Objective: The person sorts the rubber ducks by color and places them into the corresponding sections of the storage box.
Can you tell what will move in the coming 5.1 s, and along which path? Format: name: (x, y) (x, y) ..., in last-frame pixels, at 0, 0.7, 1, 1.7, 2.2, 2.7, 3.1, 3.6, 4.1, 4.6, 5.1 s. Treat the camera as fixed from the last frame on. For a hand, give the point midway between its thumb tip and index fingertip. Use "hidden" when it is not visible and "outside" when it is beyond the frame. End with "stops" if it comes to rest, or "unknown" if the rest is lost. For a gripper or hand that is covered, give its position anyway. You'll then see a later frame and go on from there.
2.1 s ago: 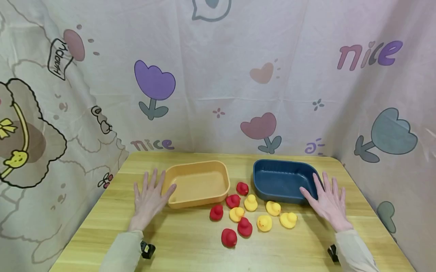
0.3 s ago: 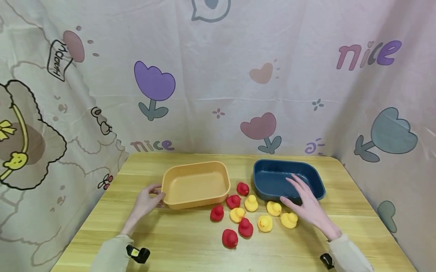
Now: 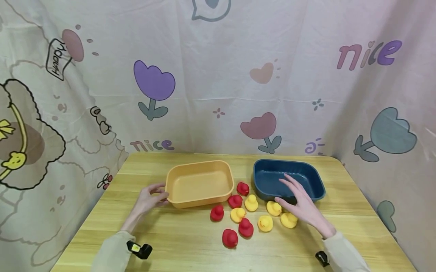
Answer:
red rubber duck: (243, 189) (243, 189) (243, 189) (243, 189) (243, 189) (242, 189) (243, 189) (244, 182) (242, 170) (227, 160) (207, 159)
left hand: (161, 191) (166, 190) (167, 190) (166, 190) (166, 190) (166, 190) (166, 190) (166, 190) (167, 190) stops
right hand: (275, 192) (252, 194) (246, 192) (241, 189) (240, 186) (239, 189) (239, 191) (241, 184) (240, 172) (223, 162) (204, 160)

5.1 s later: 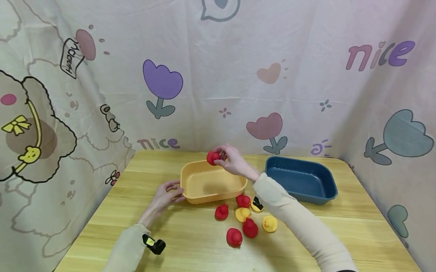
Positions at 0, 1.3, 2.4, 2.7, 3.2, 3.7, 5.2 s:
red rubber duck: (213, 158) (196, 176) (197, 180) stops
right hand: (210, 159) (190, 177) (192, 180) (193, 179) (197, 176) (221, 188) (240, 205)

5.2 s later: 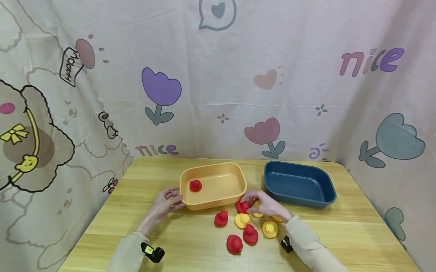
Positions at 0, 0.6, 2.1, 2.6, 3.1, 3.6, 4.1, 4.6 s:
red rubber duck: (243, 207) (243, 206) (241, 203) (231, 197) (219, 190) (209, 188) (203, 189) (199, 190)
right hand: (240, 210) (240, 210) (238, 206) (227, 199) (214, 192) (203, 190) (196, 191) (193, 192)

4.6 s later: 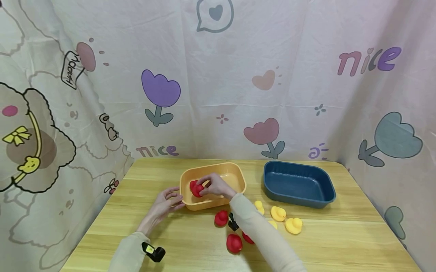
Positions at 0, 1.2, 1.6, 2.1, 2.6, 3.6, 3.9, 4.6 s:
right hand: (193, 192) (193, 197) (193, 198) (193, 198) (194, 194) (231, 211) (241, 224) (244, 234)

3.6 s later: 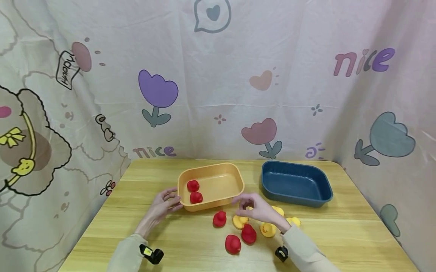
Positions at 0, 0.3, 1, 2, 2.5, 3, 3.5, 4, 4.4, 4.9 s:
red rubber duck: (249, 234) (249, 234) (249, 235) (247, 233) (243, 223) (237, 209) (228, 195) (219, 185) (212, 182) (209, 179)
right hand: (229, 212) (240, 224) (243, 234) (241, 234) (239, 222) (234, 207) (225, 193) (215, 183) (208, 180) (204, 177)

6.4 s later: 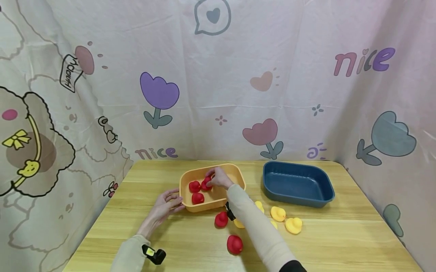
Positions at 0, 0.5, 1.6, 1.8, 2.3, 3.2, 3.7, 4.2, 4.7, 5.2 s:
right hand: (201, 183) (201, 184) (203, 185) (205, 189) (218, 206) (217, 217) (217, 219) stops

